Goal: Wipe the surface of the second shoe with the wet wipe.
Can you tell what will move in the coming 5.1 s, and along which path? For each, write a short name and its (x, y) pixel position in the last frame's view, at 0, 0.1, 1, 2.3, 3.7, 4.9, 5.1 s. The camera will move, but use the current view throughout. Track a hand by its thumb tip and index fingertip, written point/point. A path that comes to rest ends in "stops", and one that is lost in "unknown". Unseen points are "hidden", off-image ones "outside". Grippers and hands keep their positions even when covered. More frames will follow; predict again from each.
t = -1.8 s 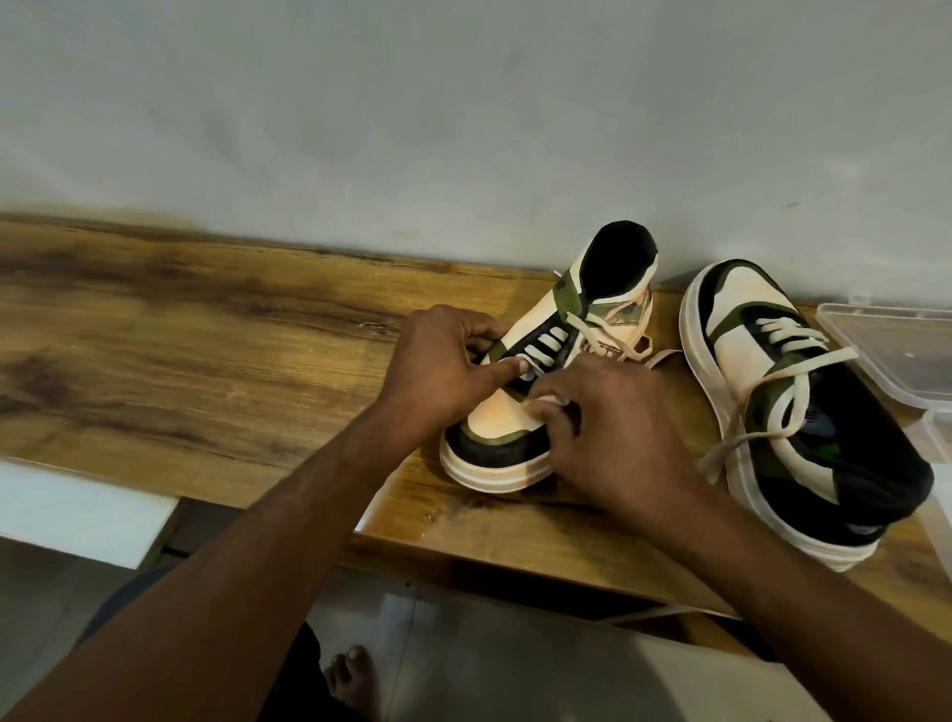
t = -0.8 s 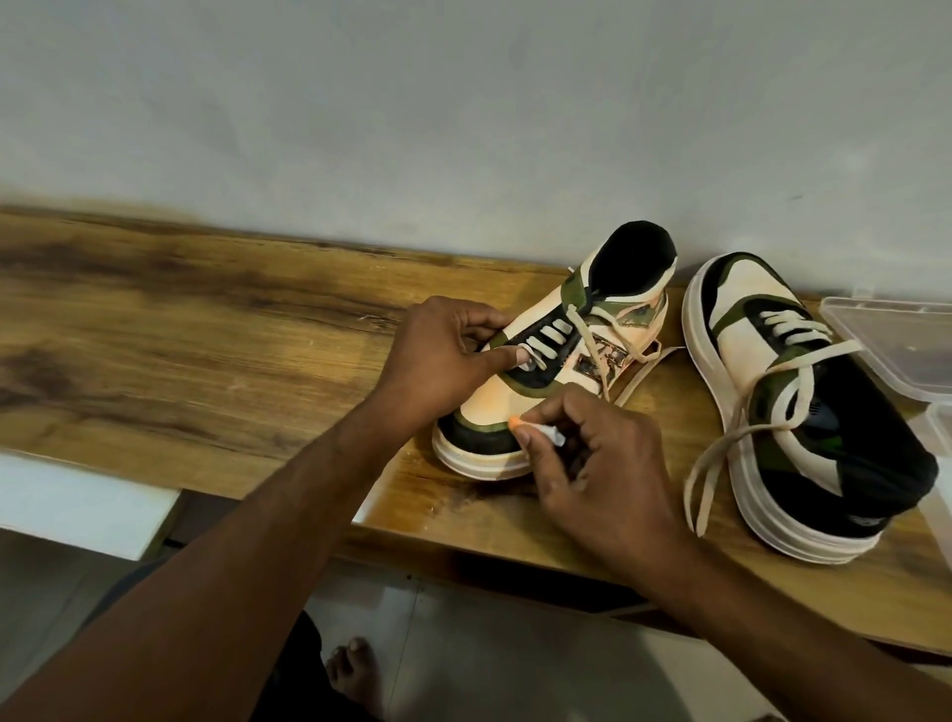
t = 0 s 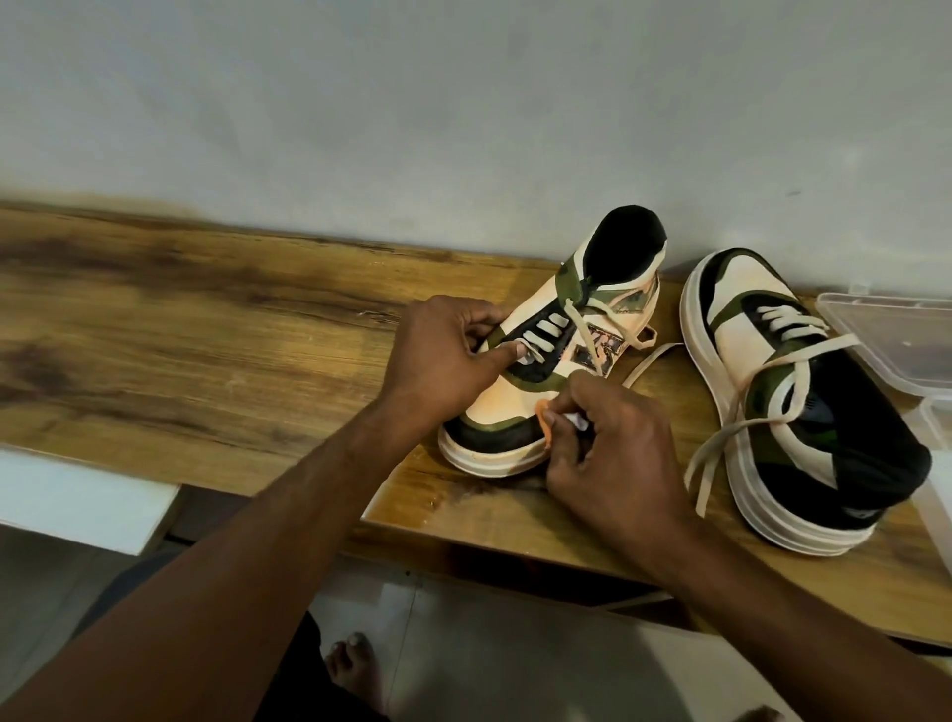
folded orange-stained white wet wipe: (552, 418) (528, 427) (574, 392) (556, 409) (612, 365) (614, 355) (591, 369)
left hand: (520, 349)/(521, 313) (519, 348)/(520, 312) (519, 350)/(526, 312) (519, 357)/(529, 318) (520, 451)/(518, 304) (553, 419)/(526, 305) (549, 415)/(527, 305)
right hand: (555, 418)/(555, 421) (519, 431)/(520, 435) (577, 396)/(578, 391) (541, 418)/(543, 406) (604, 365)/(609, 349) (611, 361)/(607, 334) (585, 378)/(580, 351)

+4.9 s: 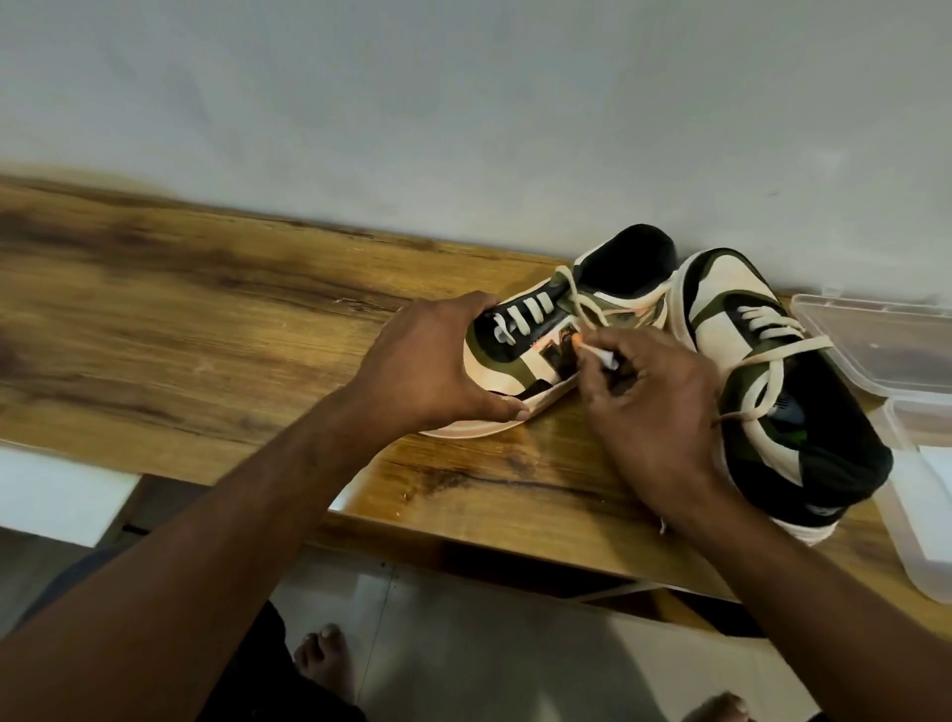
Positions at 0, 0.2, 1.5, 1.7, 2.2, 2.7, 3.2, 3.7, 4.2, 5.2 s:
folded orange-stained white wet wipe: (593, 350) (570, 363) (546, 365) (596, 330) (556, 351) (541, 359) (598, 329) (567, 346) (535, 359) (619, 325)
right hand: (591, 356)/(587, 329) (564, 372)/(560, 345) (540, 377)/(533, 353) (595, 333)/(594, 309) (548, 361)/(541, 342) (539, 370)/(529, 352) (590, 329)/(586, 317) (560, 358)/(550, 341) (532, 368)/(522, 349) (615, 325)/(610, 308)

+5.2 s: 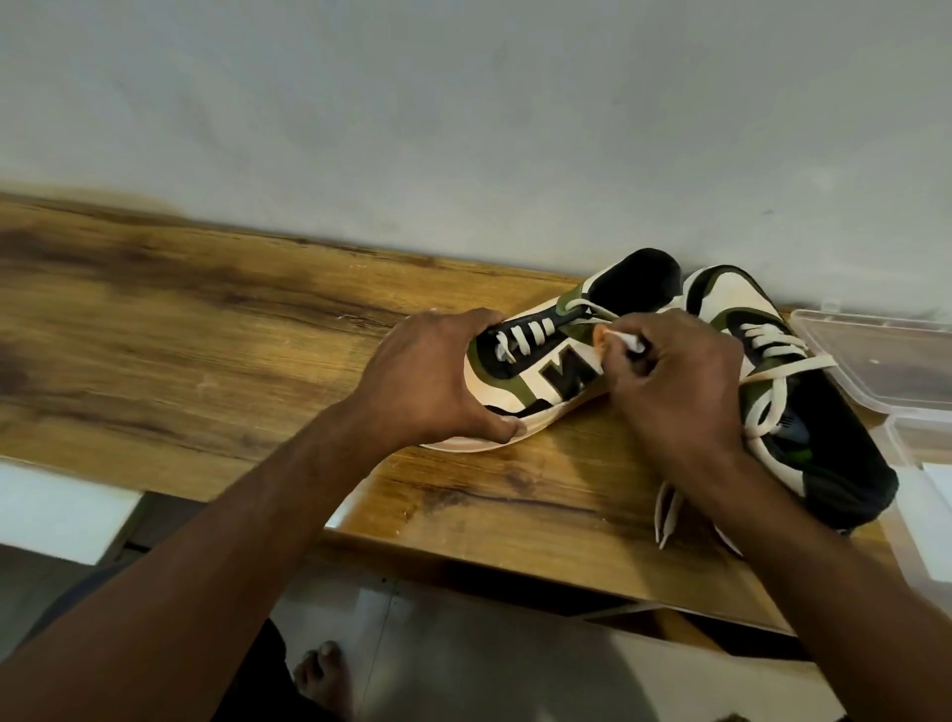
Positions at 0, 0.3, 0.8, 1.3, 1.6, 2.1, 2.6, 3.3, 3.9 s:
cream, green and black sneaker: (550, 350) (550, 352) (549, 353) (513, 347) (495, 354) (497, 354) (499, 357) (509, 379) (517, 373)
folded orange-stained white wet wipe: (616, 339) (532, 401) (561, 385) (599, 354) (569, 353) (605, 340) (602, 340) (549, 370) (579, 383)
left hand: (528, 430)/(508, 314) (527, 425)/(509, 317) (522, 429)/(507, 315) (490, 422)/(482, 314) (465, 415)/(474, 335) (467, 415)/(476, 337) (469, 420)/(477, 342) (474, 445)/(485, 339) (479, 444)/(490, 332)
right hand: (611, 339)/(607, 322) (531, 414)/(523, 386) (555, 395)/(553, 371) (599, 355)/(598, 335) (565, 358)/(567, 336) (602, 343)/(600, 316) (603, 344)/(598, 315) (544, 377)/(539, 355) (572, 382)/(572, 364)

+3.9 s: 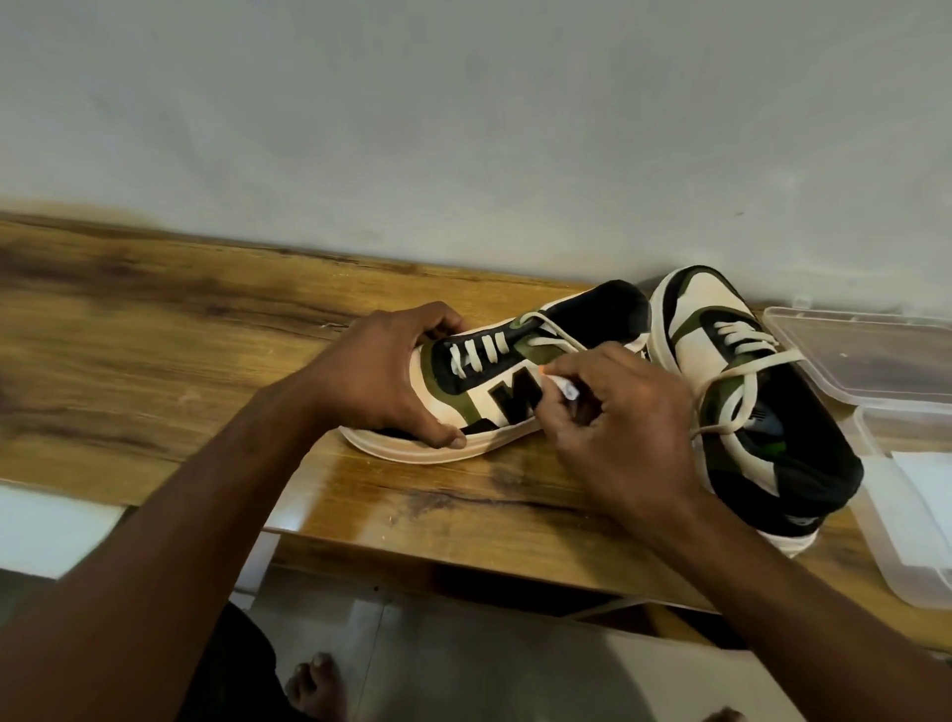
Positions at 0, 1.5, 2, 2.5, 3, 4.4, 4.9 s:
cream, green and black sneaker: (500, 375) (509, 378) (491, 374) (475, 370) (469, 370) (511, 376) (492, 402)
folded orange-stained white wet wipe: (558, 383) (663, 347) (645, 348) (640, 347) (626, 356) (617, 368) (627, 324)
left hand: (463, 446)/(471, 336) (511, 239)/(508, 245) (543, 397)/(553, 377) (417, 211)/(444, 245) (448, 249)/(330, 269) (508, 373)/(547, 288) (577, 310)/(588, 335)
right hand: (552, 383)/(550, 365) (657, 347)/(655, 332) (638, 349)/(636, 334) (632, 352)/(630, 333) (616, 362)/(615, 345) (606, 361)/(611, 352) (623, 321)/(629, 303)

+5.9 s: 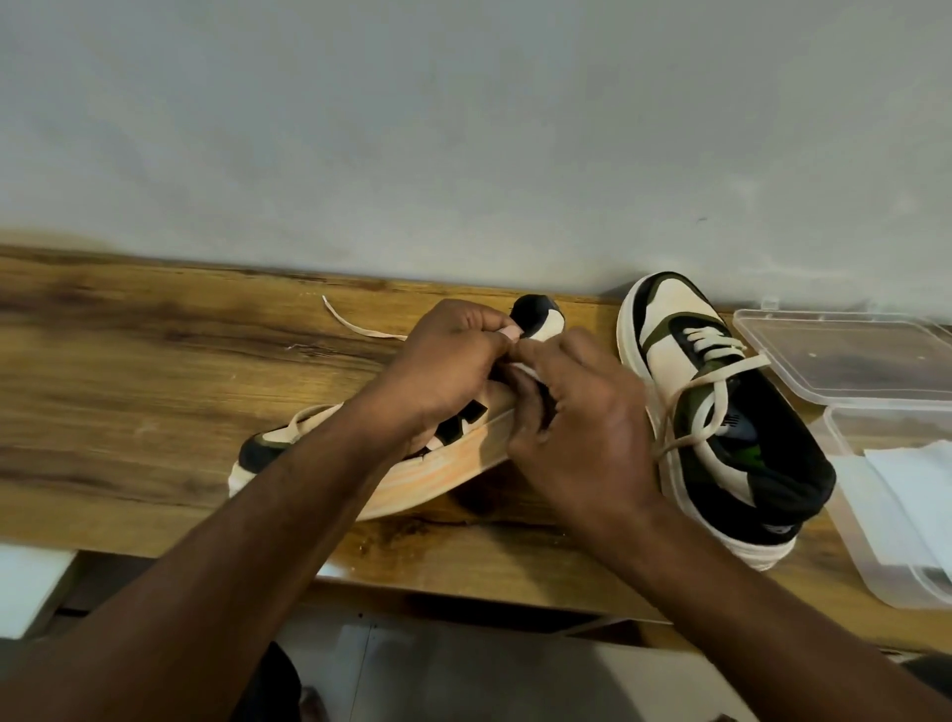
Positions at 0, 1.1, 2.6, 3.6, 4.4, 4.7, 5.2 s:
cream, green and black sneaker: (436, 435) (440, 431) (432, 427) (436, 420) (444, 417) (480, 349) (441, 356)
folded orange-stained white wet wipe: (522, 369) (574, 345) (506, 387) (584, 331) (609, 318) (615, 316) (557, 381)
left hand: (509, 338)/(531, 368) (513, 328)/(539, 357) (504, 325)/(526, 348) (484, 244)/(531, 351) (531, 391)/(538, 342) (526, 379)/(528, 340) (494, 416)/(504, 369)
right hand: (524, 375)/(507, 345) (579, 345)/(566, 326) (519, 392)/(508, 377) (575, 332)/(570, 318) (603, 308)/(599, 297) (616, 299)/(609, 294) (551, 375)/(560, 369)

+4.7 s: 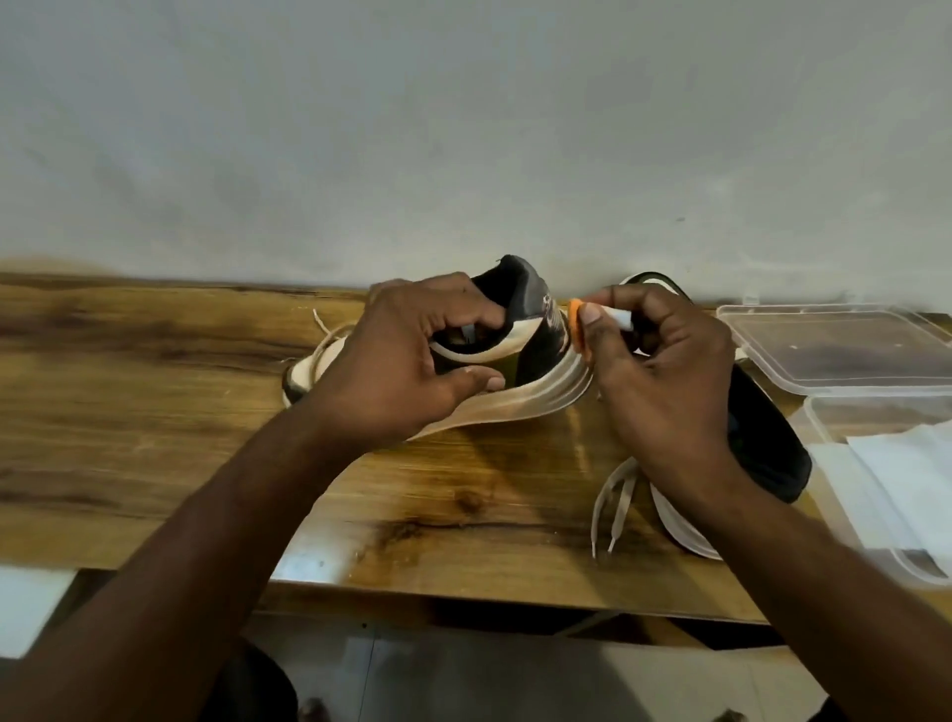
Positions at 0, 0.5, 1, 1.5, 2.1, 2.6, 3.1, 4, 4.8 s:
cream, green and black sneaker: (461, 357) (423, 365) (411, 356) (405, 354) stops
folded orange-stained white wet wipe: (595, 319) (542, 385) (514, 395) (482, 402) (505, 386) (496, 391) (471, 404) (445, 415) (438, 413)
left hand: (510, 385)/(509, 346) (480, 423)/(489, 376) (479, 352)/(482, 377) (459, 351)/(473, 370) (460, 352)/(476, 368) (457, 351)/(475, 366) (459, 351)/(471, 368) (463, 351)/(464, 373) (478, 342)/(459, 393)
right hand: (595, 302)/(589, 297) (536, 379)/(544, 373) (514, 403)/(521, 380) (483, 418)/(483, 399) (511, 401)/(514, 388) (501, 406)/(502, 399) (490, 416)/(488, 407) (465, 429)/(465, 419) (468, 417)/(468, 405)

